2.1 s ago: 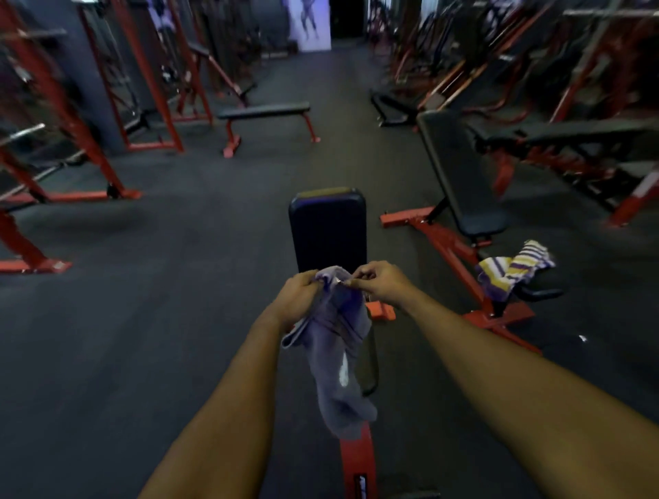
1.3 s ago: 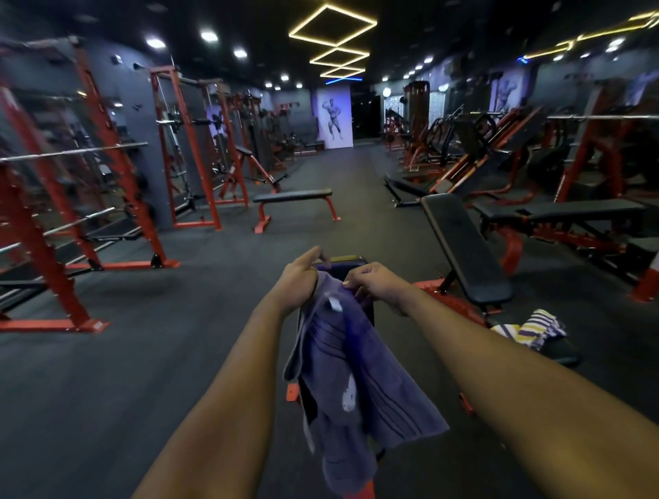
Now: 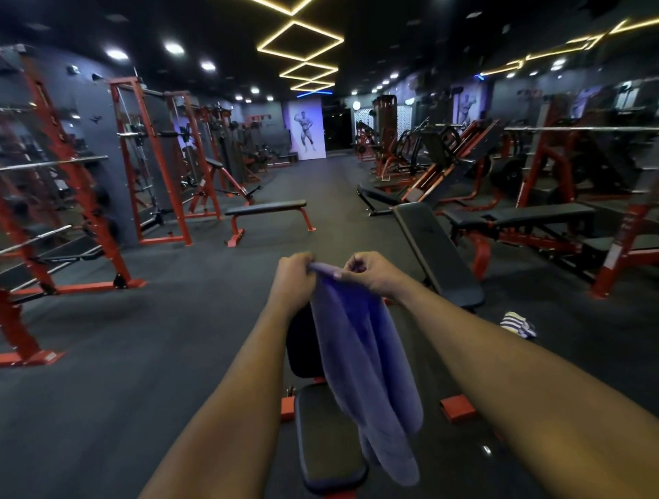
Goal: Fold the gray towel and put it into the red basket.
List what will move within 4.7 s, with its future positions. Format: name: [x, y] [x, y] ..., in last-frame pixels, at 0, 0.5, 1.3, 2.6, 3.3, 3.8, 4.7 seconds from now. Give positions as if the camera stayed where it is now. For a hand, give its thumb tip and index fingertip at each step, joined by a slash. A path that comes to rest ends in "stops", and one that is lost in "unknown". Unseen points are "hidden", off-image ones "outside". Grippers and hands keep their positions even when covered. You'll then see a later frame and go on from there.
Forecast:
gray towel: [366, 365] [307, 328] [311, 335] [325, 355] [317, 340] [334, 434] outside
left hand: [310, 275]/[317, 280] [257, 226]/[272, 220] [165, 265]/[166, 265] [270, 340]/[280, 324] [260, 306]/[267, 307] [293, 409]/[288, 415] [327, 433]/[319, 422]
right hand: [334, 277]/[344, 277] [362, 331]/[365, 331] [423, 255]/[421, 260] [311, 275]/[308, 281] [346, 299]/[345, 293] [366, 407]/[365, 411] [357, 443]/[365, 444]

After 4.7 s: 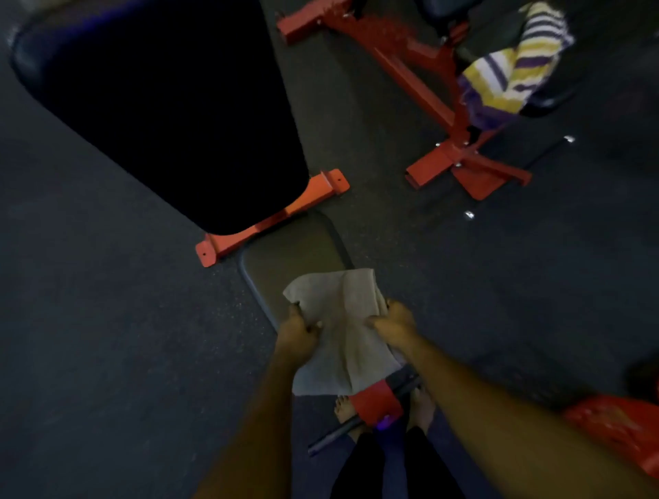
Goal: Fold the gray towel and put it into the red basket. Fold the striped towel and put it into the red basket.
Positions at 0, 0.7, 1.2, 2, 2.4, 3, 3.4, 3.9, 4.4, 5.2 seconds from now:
gray towel: [342, 329] [552, 371] outside outside stops
yellow, purple and white striped towel: [515, 70] [515, 70] [515, 70] [515, 70] [515, 70] [515, 70] [527, 53] outside outside outside
left hand: [319, 321]/[296, 302] outside outside outside outside outside [524, 23]/[522, 30] outside outside unknown
right hand: [369, 319]/[374, 308] outside outside outside outside [608, 40]/[611, 40] [519, 64]/[519, 67] outside unknown

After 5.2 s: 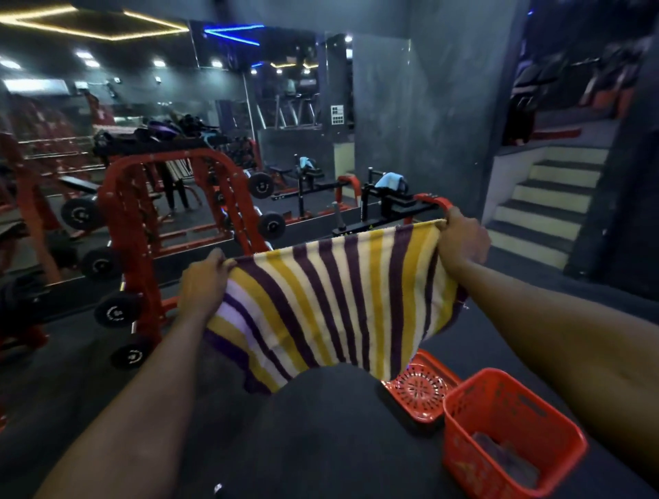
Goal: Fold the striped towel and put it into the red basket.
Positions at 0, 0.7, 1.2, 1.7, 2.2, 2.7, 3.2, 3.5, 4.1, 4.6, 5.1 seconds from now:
yellow, purple and white striped towel: [338, 303] [336, 400] [326, 363] [321, 370] [356, 345] [336, 321] [362, 311] [356, 337] [378, 325] [445, 333] [499, 345]
left hand: [232, 261]/[223, 267] [312, 278]/[315, 278] [282, 273]/[289, 266] [287, 297]/[292, 297] [276, 296]/[267, 288] [272, 239]/[276, 236] [322, 284]/[294, 268] [313, 286]/[319, 288] [333, 274]/[332, 274] [401, 291]/[406, 282] [459, 305]/[466, 299]
right hand: [451, 220]/[450, 216] [335, 288]/[332, 276] [320, 283]/[310, 281] [325, 272]/[321, 269] [393, 257]/[392, 249] [415, 241]/[414, 237] [400, 292]/[402, 294] [416, 297]/[418, 301] [429, 298]/[435, 301] [510, 304]/[508, 304] [570, 340]/[564, 338]

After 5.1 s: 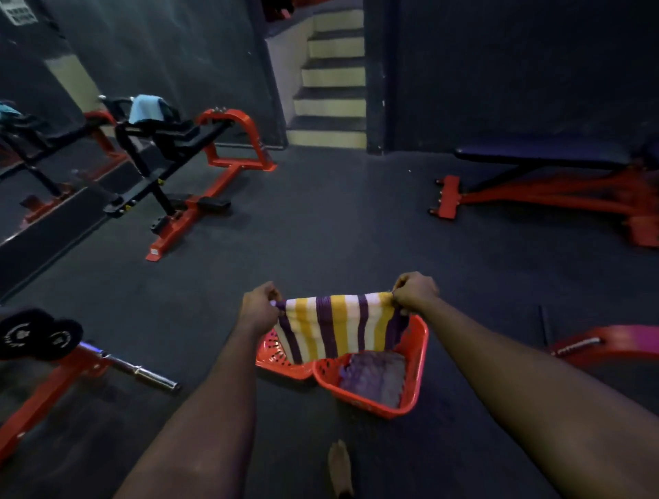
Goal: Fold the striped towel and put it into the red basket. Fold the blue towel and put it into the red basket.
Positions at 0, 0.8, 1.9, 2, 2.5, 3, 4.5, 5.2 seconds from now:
yellow, purple and white striped towel: [338, 325] [373, 357] hidden hidden hidden hidden hidden hidden
light blue towel: [147, 108] [147, 108] [147, 108] [147, 108] [147, 108] [147, 108] [147, 74] [150, 82]
left hand: [274, 313]/[278, 303] [330, 342]/[330, 338] [108, 175]/[109, 174] [90, 162]/[92, 160] [97, 113]/[98, 113] [127, 90]/[126, 90] [103, 49]/[104, 47] [89, 67]/[83, 69]
right hand: [399, 297]/[394, 297] [400, 360]/[398, 356] [170, 162]/[169, 165] [154, 151]/[153, 154] [145, 108]/[143, 109] [150, 85]/[150, 85] [159, 69]/[160, 67] [161, 47]/[164, 52]

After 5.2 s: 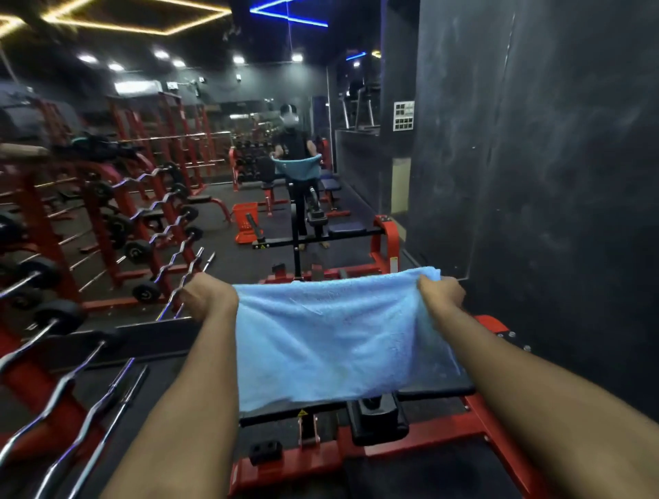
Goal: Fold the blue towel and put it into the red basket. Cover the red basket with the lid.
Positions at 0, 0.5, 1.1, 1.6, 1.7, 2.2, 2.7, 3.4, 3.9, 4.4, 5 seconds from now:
light blue towel: [335, 340] [349, 346] [307, 363] outside outside hidden hidden hidden hidden hidden hidden
left hand: [206, 294]/[202, 288] [334, 269]/[330, 266] [267, 363]/[259, 357] outside outside unknown
right hand: [424, 279]/[429, 283] [336, 303]/[345, 283] [322, 292]/[324, 288] [118, 456]/[107, 443] outside unknown

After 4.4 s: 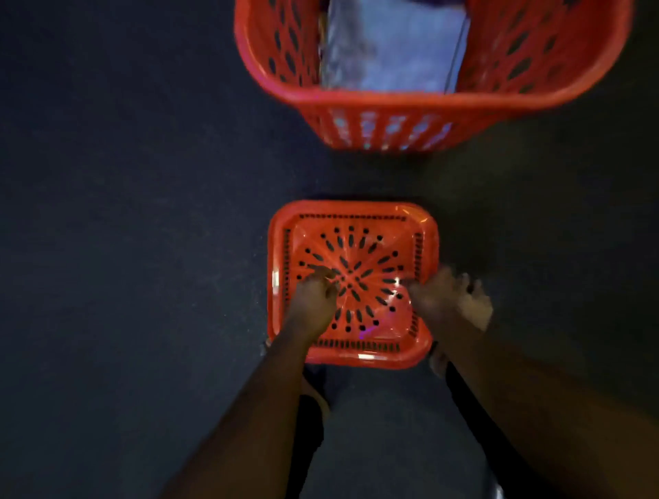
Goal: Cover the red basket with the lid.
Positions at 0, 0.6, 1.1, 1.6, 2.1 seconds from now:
red perforated basket lid: [352, 283] [274, 303] [120, 269] outside outside
left hand: [332, 287]/[336, 279] [292, 261]/[276, 253] outside outside outside
right hand: [410, 272]/[440, 266] [337, 275]/[308, 292] [275, 190]/[308, 225] outside outside

